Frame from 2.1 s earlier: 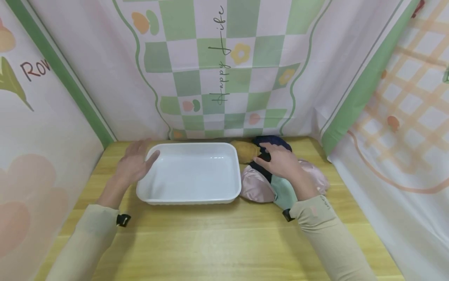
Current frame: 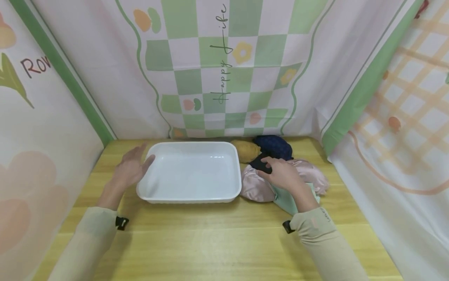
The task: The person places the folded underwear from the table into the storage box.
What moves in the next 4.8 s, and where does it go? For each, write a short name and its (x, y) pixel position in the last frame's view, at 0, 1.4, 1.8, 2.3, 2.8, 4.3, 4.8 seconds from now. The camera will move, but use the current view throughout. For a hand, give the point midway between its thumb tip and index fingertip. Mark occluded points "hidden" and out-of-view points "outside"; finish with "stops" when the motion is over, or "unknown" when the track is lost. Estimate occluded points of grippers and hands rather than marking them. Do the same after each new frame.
pink satin folded underwear: (257, 185) (257, 185) (257, 185) (257, 185) (257, 185) (254, 183) (255, 176)
right hand: (269, 165) (266, 173) (266, 175) (267, 176) (267, 177) (266, 187) (271, 180)

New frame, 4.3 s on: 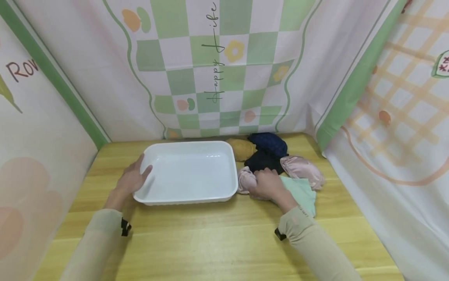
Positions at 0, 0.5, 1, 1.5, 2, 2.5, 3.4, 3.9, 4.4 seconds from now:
pink satin folded underwear: (250, 181) (251, 174) (252, 163) (245, 157) (233, 156) (215, 161) (199, 182) (203, 184) (206, 185)
right hand: (262, 184) (267, 177) (270, 171) (263, 165) (251, 164) (237, 169) (220, 184) (219, 183) (224, 173)

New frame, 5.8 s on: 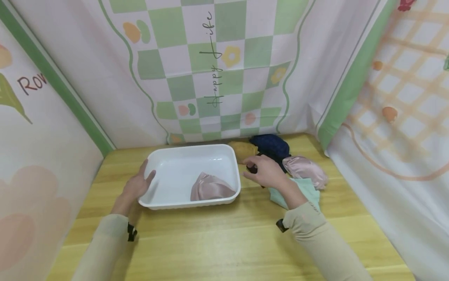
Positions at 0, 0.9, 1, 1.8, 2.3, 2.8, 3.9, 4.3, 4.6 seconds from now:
right hand: (252, 168) (271, 167) (273, 167) (286, 171) (293, 174) (298, 178) (300, 191) stops

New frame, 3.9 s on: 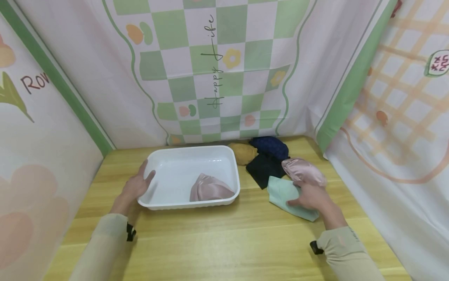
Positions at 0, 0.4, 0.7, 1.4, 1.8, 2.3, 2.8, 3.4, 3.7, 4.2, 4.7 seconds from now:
mint green folded underwear: (292, 198) (290, 198) (289, 198) (286, 192) (280, 183) (269, 175) (257, 168) (244, 164) (236, 162) (224, 164) (212, 171)
right hand: (299, 193) (298, 193) (298, 196) (295, 188) (290, 177) (279, 173) (268, 165) (255, 161) (248, 160) (235, 162) (225, 170)

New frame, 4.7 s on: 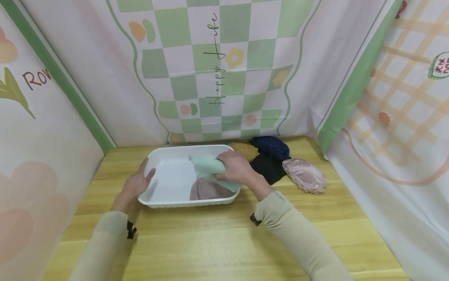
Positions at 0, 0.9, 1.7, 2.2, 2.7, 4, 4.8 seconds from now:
mint green folded underwear: (213, 170) (208, 185) stops
right hand: (225, 169) (220, 183) (225, 167) (233, 162) (239, 158) (264, 152) (276, 151)

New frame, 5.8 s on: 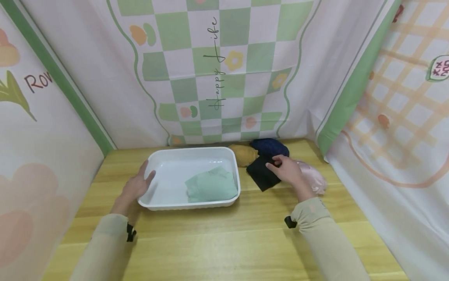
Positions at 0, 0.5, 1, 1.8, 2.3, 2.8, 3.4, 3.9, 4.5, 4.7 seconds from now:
black folded underwear: (265, 173) (265, 173) (264, 171) (261, 170) (260, 165) (259, 158) (249, 152) (238, 148) (228, 148) (224, 148)
right hand: (279, 161) (279, 165) (278, 170) (276, 171) (277, 166) (276, 160) (265, 154) (254, 152) (244, 151) (241, 151)

